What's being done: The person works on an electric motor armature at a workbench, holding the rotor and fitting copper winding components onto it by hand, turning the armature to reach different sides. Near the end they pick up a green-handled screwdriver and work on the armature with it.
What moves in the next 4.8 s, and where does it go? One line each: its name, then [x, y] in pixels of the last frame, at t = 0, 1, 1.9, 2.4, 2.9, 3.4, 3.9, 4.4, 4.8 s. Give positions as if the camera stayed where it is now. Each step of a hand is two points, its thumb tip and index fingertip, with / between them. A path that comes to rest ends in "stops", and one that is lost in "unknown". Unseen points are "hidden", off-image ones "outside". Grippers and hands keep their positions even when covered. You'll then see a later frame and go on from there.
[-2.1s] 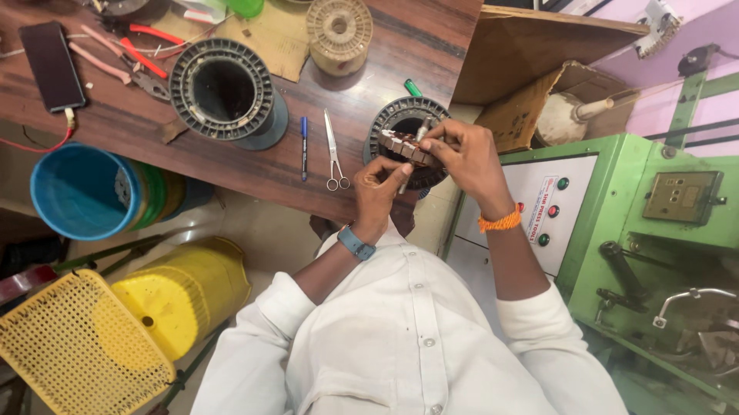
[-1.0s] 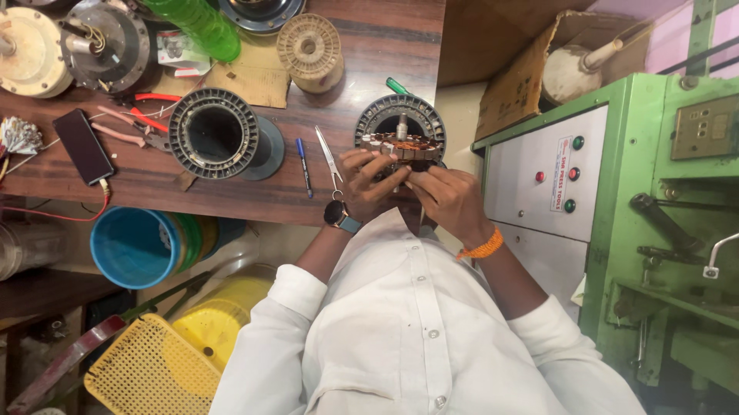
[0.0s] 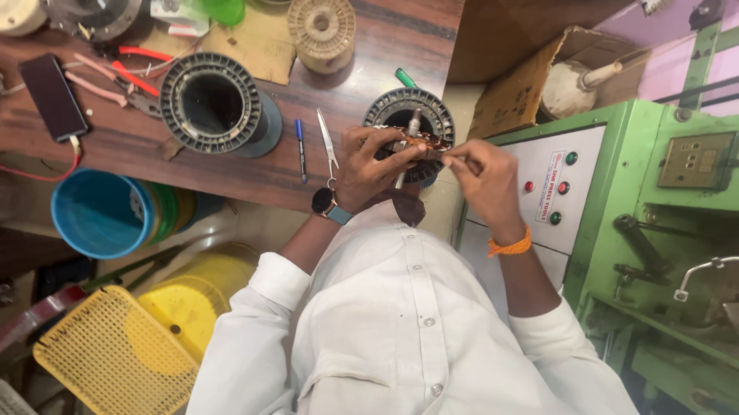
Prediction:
motor armature with copper windings: [410, 145] [408, 145] [403, 141] [405, 142] [407, 142] [408, 142] [414, 143] [428, 129] [426, 124]
left hand: [409, 165]/[420, 148] [413, 171]/[422, 166] [393, 156]/[384, 150] [420, 162]/[407, 149] [415, 160]/[410, 160] [411, 156]/[404, 163] [413, 155]/[397, 149] [435, 149]/[417, 111] [423, 136]/[417, 100]
right hand: [448, 159]/[452, 155] [421, 177]/[422, 170] [419, 131]/[423, 124] [418, 149]/[421, 144] [422, 149]/[424, 146] [422, 124]/[426, 126] [448, 134]/[452, 139] [430, 142]/[434, 149] [417, 155]/[416, 157]

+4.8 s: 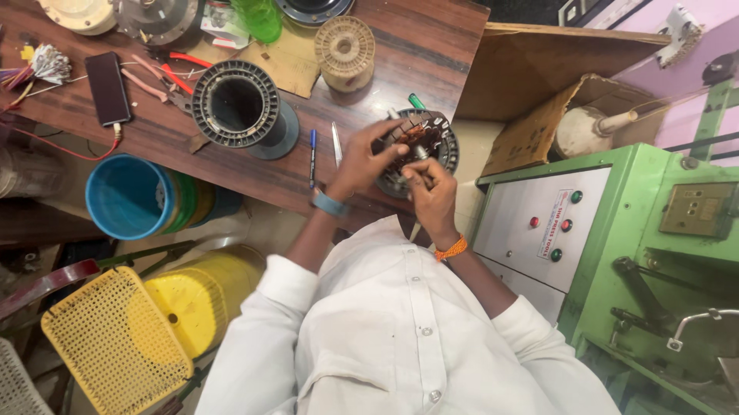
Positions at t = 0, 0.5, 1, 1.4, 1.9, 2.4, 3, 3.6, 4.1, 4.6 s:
motor armature with copper windings: [413, 138] [397, 143] [395, 139] [390, 144] [386, 141] [392, 137] [395, 137] [399, 135] [396, 135] [392, 141]
left hand: [409, 148]/[407, 116] [390, 137]/[409, 108] [391, 141]/[397, 123] [387, 164]/[398, 150] [387, 145]/[379, 145] [389, 130]/[381, 127] [398, 137]/[403, 112] [402, 133]/[405, 110] [400, 140]/[404, 113] [397, 151]/[389, 150]
right hand: [403, 166]/[403, 169] [387, 177]/[392, 178] [381, 173]/[389, 174] [375, 183]/[383, 179] [395, 135]/[398, 128] [386, 101]/[389, 108] [422, 123]/[428, 117] [429, 130]/[432, 129] [413, 140]/[409, 130] [410, 147]/[413, 140]

